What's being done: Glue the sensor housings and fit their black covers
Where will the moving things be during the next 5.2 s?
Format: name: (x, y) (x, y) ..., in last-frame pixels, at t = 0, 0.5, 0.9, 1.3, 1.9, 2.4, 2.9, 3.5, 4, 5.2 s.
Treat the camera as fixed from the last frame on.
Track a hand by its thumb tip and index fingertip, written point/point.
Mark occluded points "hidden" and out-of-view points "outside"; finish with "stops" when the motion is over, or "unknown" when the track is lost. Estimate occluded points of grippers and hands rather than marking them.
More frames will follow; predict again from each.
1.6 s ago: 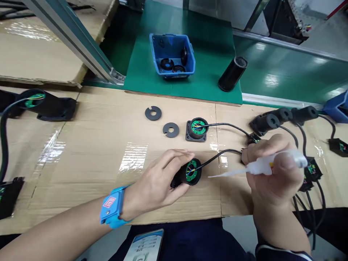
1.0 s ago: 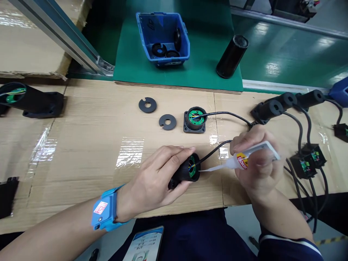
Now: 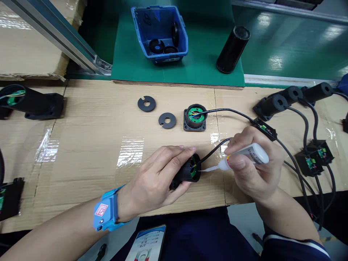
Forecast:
white glue bottle: (245, 157) (244, 157) (244, 157) (244, 156) (242, 156) (270, 129) (263, 114) (252, 117) (251, 117) (240, 63)
black sensor housing with cable: (188, 169) (188, 169) (188, 169) (186, 170) (185, 172) (194, 173) stops
black sensor housing with cable: (195, 117) (195, 117) (195, 117) (195, 117) (195, 117) (195, 117) (191, 128) (194, 136) (194, 138) (197, 136)
left hand: (189, 175)/(197, 152) (188, 174)/(195, 153) (189, 174)/(196, 152) (191, 177)/(194, 149) (194, 182)/(198, 155) (198, 182)/(197, 143) (195, 136)/(196, 117) (195, 143)/(202, 123) (197, 145)/(201, 123) (166, 119)/(166, 113)
right hand: (229, 156)/(228, 160) (228, 155)/(226, 159) (228, 154)/(227, 160) (220, 157)/(228, 160) (220, 155)/(227, 157) (318, 85)/(268, 122) (293, 80)/(261, 111) (245, 101)/(241, 123) (243, 102)/(243, 123) (231, 68)/(230, 63)

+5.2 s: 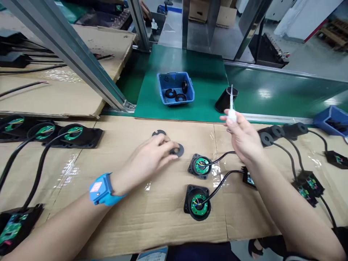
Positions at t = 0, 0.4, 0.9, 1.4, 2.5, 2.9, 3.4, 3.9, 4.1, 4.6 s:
white glue bottle: (232, 115) (204, 104) (202, 107) stops
black slotted ring cover: (177, 150) (170, 157) (195, 195) (184, 192) (199, 198) (198, 199) (197, 200) (193, 206) stops
left hand: (176, 152)/(175, 146) (162, 158)/(170, 159) (197, 223)/(187, 203) (194, 218)/(189, 209) (209, 209)/(201, 186) (196, 211)/(204, 191) (199, 214)/(202, 201) (204, 215)/(197, 207) (199, 210)/(200, 203) (198, 211)/(198, 205)
right hand: (226, 119)/(225, 113) (196, 110)/(200, 102) (218, 188)/(215, 181) (217, 190)/(221, 192) (215, 210)/(217, 199) (207, 214)/(204, 206) (205, 219)/(206, 207) (202, 208)/(201, 180) (201, 207)/(201, 182) (220, 189)/(217, 186)

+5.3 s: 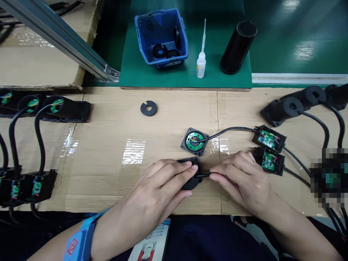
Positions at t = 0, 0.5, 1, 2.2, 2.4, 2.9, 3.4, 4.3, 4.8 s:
black slotted ring cover: (148, 108) (148, 108) (148, 108) (148, 108) (148, 108) (148, 108) (150, 108) (193, 141) (192, 140)
left hand: (189, 191)/(198, 168) (192, 193)/(198, 171) (188, 173)/(199, 161) (191, 157)/(192, 135) (193, 155)/(190, 130) (147, 110)/(139, 98) (160, 110)/(147, 107) (194, 155)/(201, 133) (194, 147)/(200, 141)
right hand: (214, 174)/(214, 172) (196, 194)/(194, 182) (198, 194)/(195, 183) (198, 186)/(198, 185) (199, 187)/(197, 185) (201, 184)/(196, 183) (200, 185)/(197, 185) (202, 184)/(198, 182) (202, 183)/(199, 183)

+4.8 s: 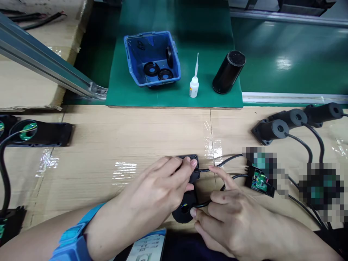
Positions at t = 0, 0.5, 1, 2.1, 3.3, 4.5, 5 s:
black slotted ring cover: (189, 171) (188, 168) (189, 175) (188, 179) (189, 174) (187, 172) (188, 171)
left hand: (192, 183)/(196, 169) (181, 186)/(196, 174) (190, 179)/(199, 167) (181, 171)/(199, 170) (181, 169)/(193, 166) (180, 170)/(184, 157) (184, 177)/(194, 163)
right hand: (200, 219)/(197, 215) (196, 199)/(197, 176) (199, 192)/(197, 177) (198, 191)/(197, 180) (199, 220)/(203, 198) (195, 207)/(201, 205) (194, 207)/(201, 206)

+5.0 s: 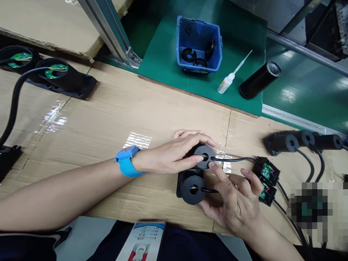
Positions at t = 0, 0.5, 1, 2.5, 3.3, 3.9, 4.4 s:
black sensor housing with cable: (191, 186) (191, 188) (196, 187) (201, 187) (193, 188) (213, 167) (259, 146)
black sensor housing with cable: (202, 157) (201, 155) (203, 156) (203, 156) (204, 156) (229, 148) (280, 140)
black slotted ring cover: (194, 189) (192, 190) (195, 190) (203, 191) (196, 191) (218, 167) (268, 146)
black slotted ring cover: (204, 157) (202, 157) (202, 156) (201, 156) (204, 157) (230, 147) (286, 138)
left hand: (203, 160)/(215, 149) (204, 165)/(215, 155) (203, 166)/(209, 159) (204, 202)/(192, 197) (190, 184)/(207, 177) (201, 172)/(238, 146) (251, 158)/(292, 129)
right hand: (202, 191)/(211, 191) (201, 196)/(209, 188) (213, 210)/(214, 202) (202, 245)/(206, 230) (206, 221)/(205, 220) (267, 181)/(263, 173) (303, 168)/(311, 165)

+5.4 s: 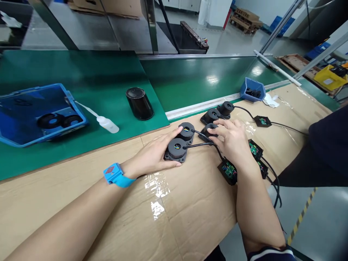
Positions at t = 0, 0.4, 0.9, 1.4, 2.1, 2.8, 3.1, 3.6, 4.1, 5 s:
black sensor housing with cable: (177, 150) (180, 145) (185, 137) stops
black slotted ring cover: (177, 147) (181, 142) (186, 134) stops
black sensor housing with cable: outside outside outside outside outside outside outside (26, 243) (111, 207) (111, 207)
left hand: (182, 164)/(181, 126) (184, 161)/(184, 124) (140, 220)/(140, 182) unknown

